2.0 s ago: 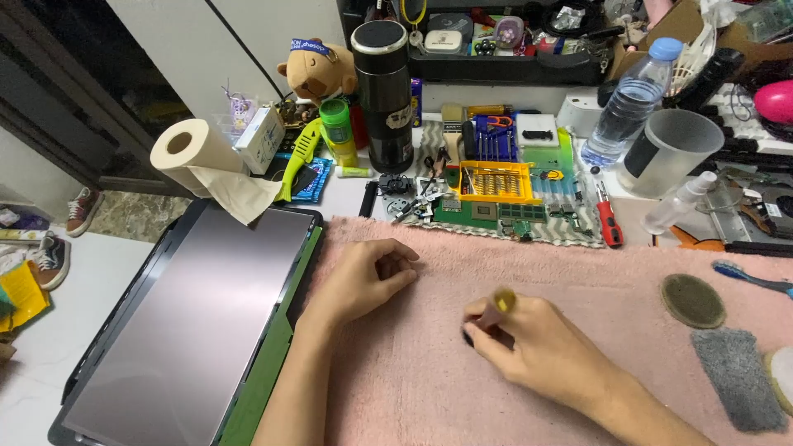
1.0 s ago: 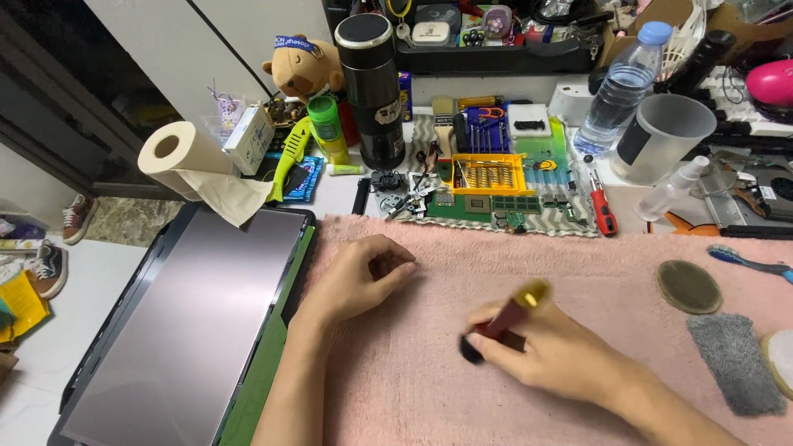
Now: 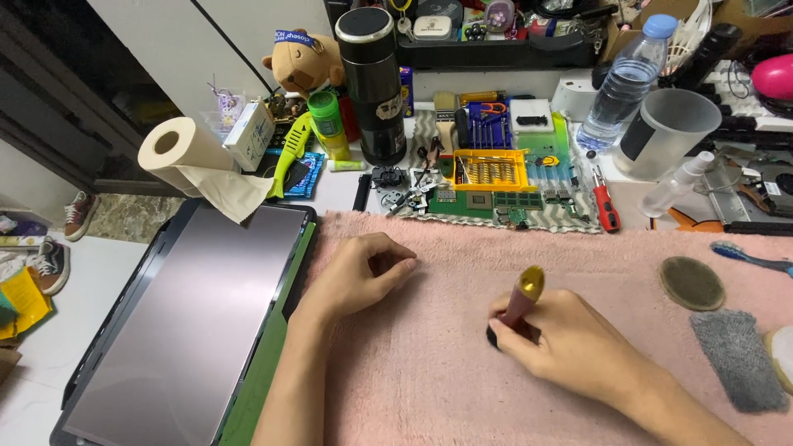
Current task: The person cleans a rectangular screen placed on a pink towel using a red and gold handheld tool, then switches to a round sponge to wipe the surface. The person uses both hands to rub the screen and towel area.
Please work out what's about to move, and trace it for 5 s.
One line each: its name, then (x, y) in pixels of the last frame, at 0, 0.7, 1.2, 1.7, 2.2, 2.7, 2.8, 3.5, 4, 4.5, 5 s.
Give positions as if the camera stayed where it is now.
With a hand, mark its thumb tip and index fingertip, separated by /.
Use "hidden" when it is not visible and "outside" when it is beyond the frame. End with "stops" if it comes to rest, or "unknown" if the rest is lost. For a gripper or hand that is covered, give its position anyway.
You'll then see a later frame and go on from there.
red and gold brush: (517, 306) (536, 325) (560, 322) (590, 311) (633, 315) (664, 328) (672, 315) (713, 348) (685, 344) (713, 355) (679, 375)
left hand: (414, 266)/(416, 264) (400, 235)/(415, 226) (411, 241)/(412, 211) (421, 252)/(427, 237) (413, 250)/(419, 235) (417, 254)/(420, 243) (418, 255)/(420, 247) (401, 257)/(401, 253) (387, 254)/(383, 259) (398, 261)/(392, 263) (410, 267)/(403, 266)
right hand: (494, 326)/(509, 345) (500, 333)/(497, 330) (531, 327)/(522, 319) (561, 331)/(557, 342) (580, 340)/(570, 336) (615, 344)/(601, 329) (626, 333)/(623, 331) (676, 356)/(646, 337) (667, 365)/(668, 380) (662, 388)/(656, 395) (608, 382)/(586, 363)

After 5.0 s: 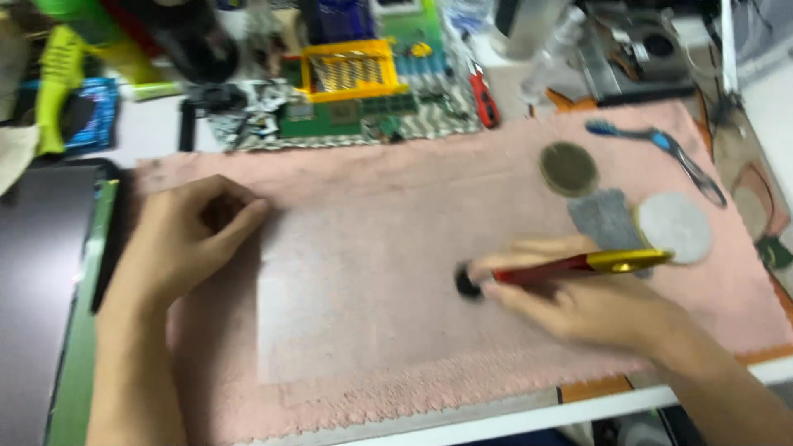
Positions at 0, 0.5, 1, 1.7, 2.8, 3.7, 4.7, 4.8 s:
red and gold brush: (558, 268) (520, 239) (483, 247) (428, 249) (298, 275) (286, 334) (331, 328) (330, 316)
right hand: (493, 292)/(474, 275) (468, 266)/(468, 256) (437, 294)/(434, 287) (393, 303)/(386, 293) (286, 307)/(292, 311) (252, 382)/(280, 395) (303, 369)/(341, 382) (316, 339)/(348, 352)

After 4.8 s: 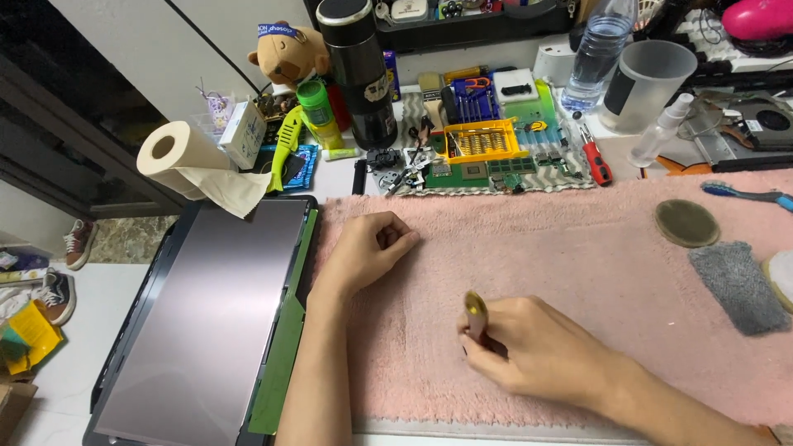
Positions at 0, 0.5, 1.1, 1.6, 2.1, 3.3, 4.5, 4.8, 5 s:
red and gold brush: (476, 323) (516, 334) (533, 344) (554, 330) (595, 342) (706, 320) (772, 321) (746, 330) (746, 289)
left hand: (418, 238)/(412, 244) (416, 238)/(409, 244) (416, 237)/(409, 245) (416, 238)/(408, 245) (417, 238)/(407, 246) (420, 241)/(412, 245) (409, 237)/(401, 241) (402, 239)/(394, 245) (408, 241)/(402, 246)
right hand: (463, 341)/(491, 356) (483, 362)/(474, 366) (495, 356)/(474, 347) (520, 359)/(521, 365) (546, 355)/(527, 350) (646, 328)/(627, 317) (716, 357)/(691, 355) (686, 351)/(683, 360) (680, 305)/(671, 300)

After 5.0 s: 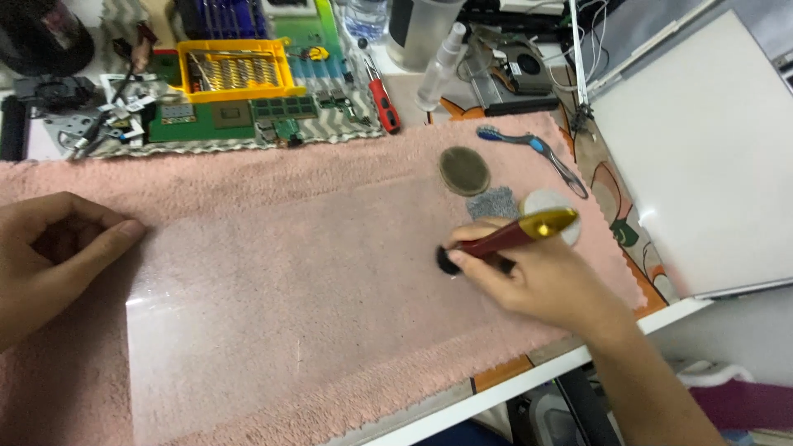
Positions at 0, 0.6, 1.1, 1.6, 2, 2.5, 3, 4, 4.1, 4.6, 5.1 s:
red and gold brush: (506, 238) (500, 203) (467, 194) (466, 144) (454, 145) (417, 167) (418, 198) (424, 260) (437, 265) (423, 293) (403, 303)
right hand: (457, 264)/(452, 255) (460, 237)/(457, 236) (413, 222)/(407, 234) (434, 185)/(430, 195) (416, 176)/(419, 186) (367, 210)/(369, 226) (383, 207)/(377, 196) (378, 269)/(359, 254) (381, 300)/(368, 296) (401, 311)/(401, 303) (345, 327)/(321, 319)

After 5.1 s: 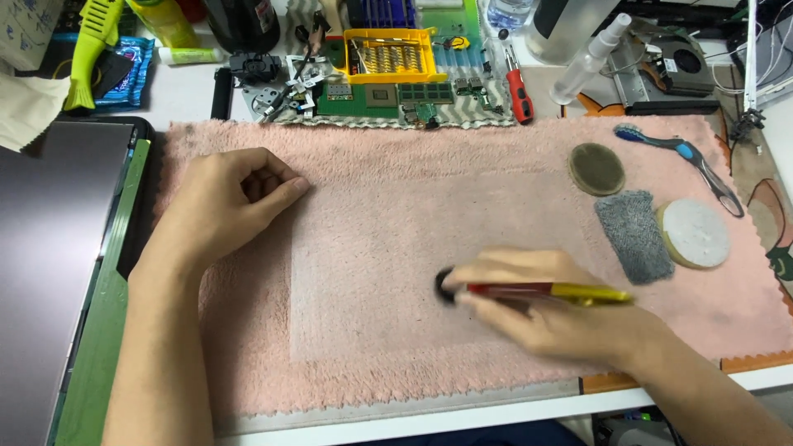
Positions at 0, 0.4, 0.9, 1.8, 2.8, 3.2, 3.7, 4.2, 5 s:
red and gold brush: (529, 291) (518, 259) (499, 175) (461, 158) (442, 181) (467, 216) (451, 229) (459, 285) (416, 281)
right hand: (468, 303)/(444, 291) (464, 285)/(441, 275) (467, 227)/(466, 235) (416, 182)/(404, 174) (400, 199)/(385, 196) (403, 242)/(389, 232) (411, 249)/(405, 250) (401, 320)/(386, 311) (383, 326)/(387, 331)

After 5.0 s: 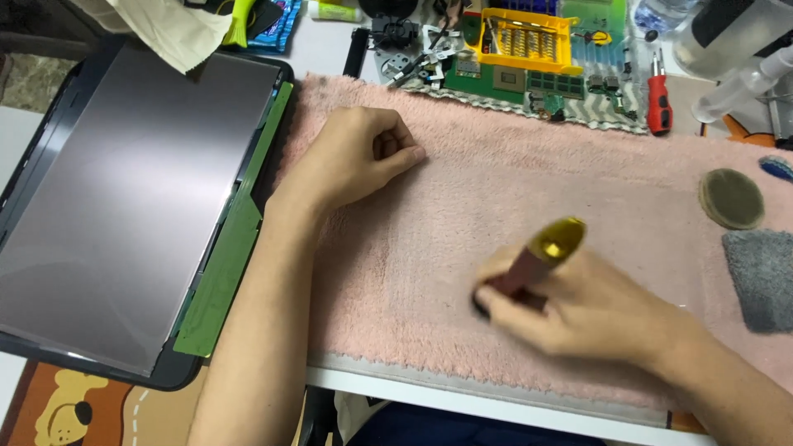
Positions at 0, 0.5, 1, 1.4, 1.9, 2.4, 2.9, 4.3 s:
red and gold brush: (527, 269) (517, 231) (513, 210) (473, 192) (470, 144) (457, 157) (451, 171) (418, 331)
left hand: (425, 157)/(409, 161) (425, 160)/(413, 160) (415, 152)/(412, 159) (419, 153)/(417, 154) (423, 152)/(420, 155) (378, 61)/(425, 153) (396, 77)/(429, 148) (422, 169)/(422, 146)
right hand: (486, 305)/(482, 311) (465, 248)/(452, 238) (462, 256)/(443, 258) (455, 226)/(468, 246) (468, 170)/(481, 187) (422, 177)/(408, 179) (430, 194)/(417, 189) (408, 325)/(390, 308)

